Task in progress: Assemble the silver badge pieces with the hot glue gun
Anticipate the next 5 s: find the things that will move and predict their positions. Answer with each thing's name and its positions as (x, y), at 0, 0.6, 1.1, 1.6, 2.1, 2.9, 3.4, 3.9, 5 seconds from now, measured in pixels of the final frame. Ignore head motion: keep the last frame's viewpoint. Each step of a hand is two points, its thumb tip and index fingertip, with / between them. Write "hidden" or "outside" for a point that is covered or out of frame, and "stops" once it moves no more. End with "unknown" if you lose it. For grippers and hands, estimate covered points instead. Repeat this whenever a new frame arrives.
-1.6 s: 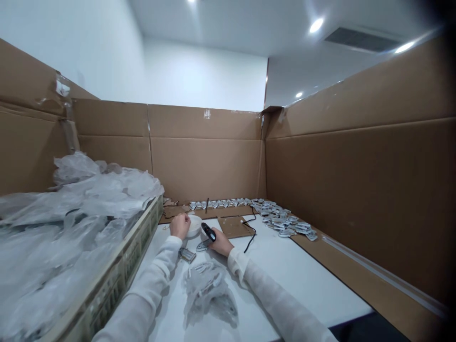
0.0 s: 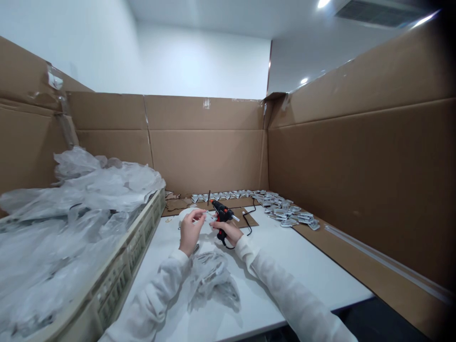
silver arch-shaped badge: (209, 218) (206, 219) (197, 217) (196, 213) (197, 213) (198, 217) (207, 222) (211, 221) (199, 221)
left hand: (204, 216)/(206, 212) (204, 217)/(204, 215) (199, 213)/(197, 215) (202, 214)/(201, 215) (204, 214)/(201, 216) (202, 218)/(200, 217) (202, 215)/(210, 219) (198, 214)/(214, 224) (198, 218)/(204, 217)
right hand: (211, 223)/(214, 218) (210, 223)/(213, 218) (214, 215)/(214, 219) (215, 213)/(214, 227) (216, 213)/(218, 229) (218, 211)/(218, 224) (216, 216)/(217, 219) unknown

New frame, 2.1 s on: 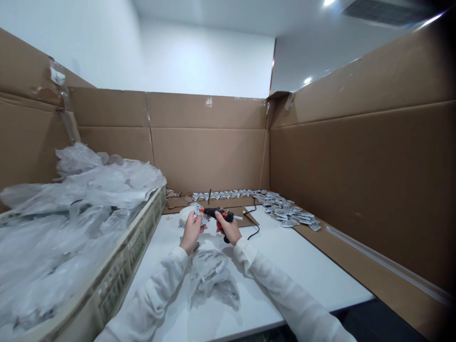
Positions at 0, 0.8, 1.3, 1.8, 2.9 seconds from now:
silver arch-shaped badge: (197, 211) (198, 215) (207, 221) (212, 219) (200, 219)
left hand: (204, 212)/(202, 214) (203, 216)/(201, 215) (203, 213)/(211, 218) (199, 212)/(215, 222) (199, 216)/(205, 216)
right hand: (216, 211)/(218, 228) (218, 210)/(219, 222) (216, 215)/(217, 217) unknown

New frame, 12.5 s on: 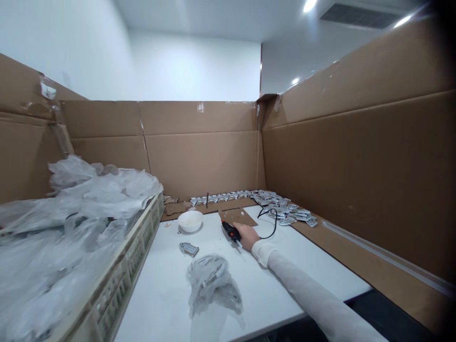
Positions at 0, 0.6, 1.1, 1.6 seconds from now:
black hot glue gun: (231, 231) (230, 232) (229, 234) (223, 225)
right hand: (235, 235)/(233, 232) (233, 237)/(232, 234) (234, 239)/(231, 235) (224, 232)/(222, 228)

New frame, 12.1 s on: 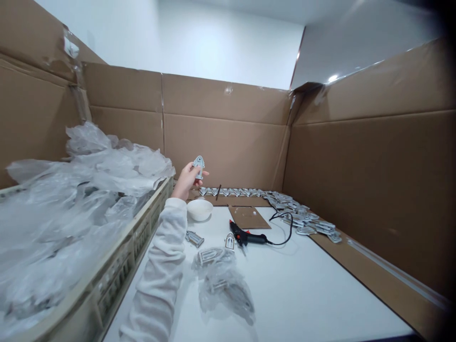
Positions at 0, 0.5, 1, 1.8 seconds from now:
black hot glue gun: (242, 236) (242, 236) (242, 236) (248, 210)
silver arch-shaped badge: (199, 167) (218, 196) (223, 218) (217, 216)
left hand: (201, 168)/(201, 168) (223, 198)/(223, 201) (226, 216)/(224, 220) (220, 217)/(219, 217)

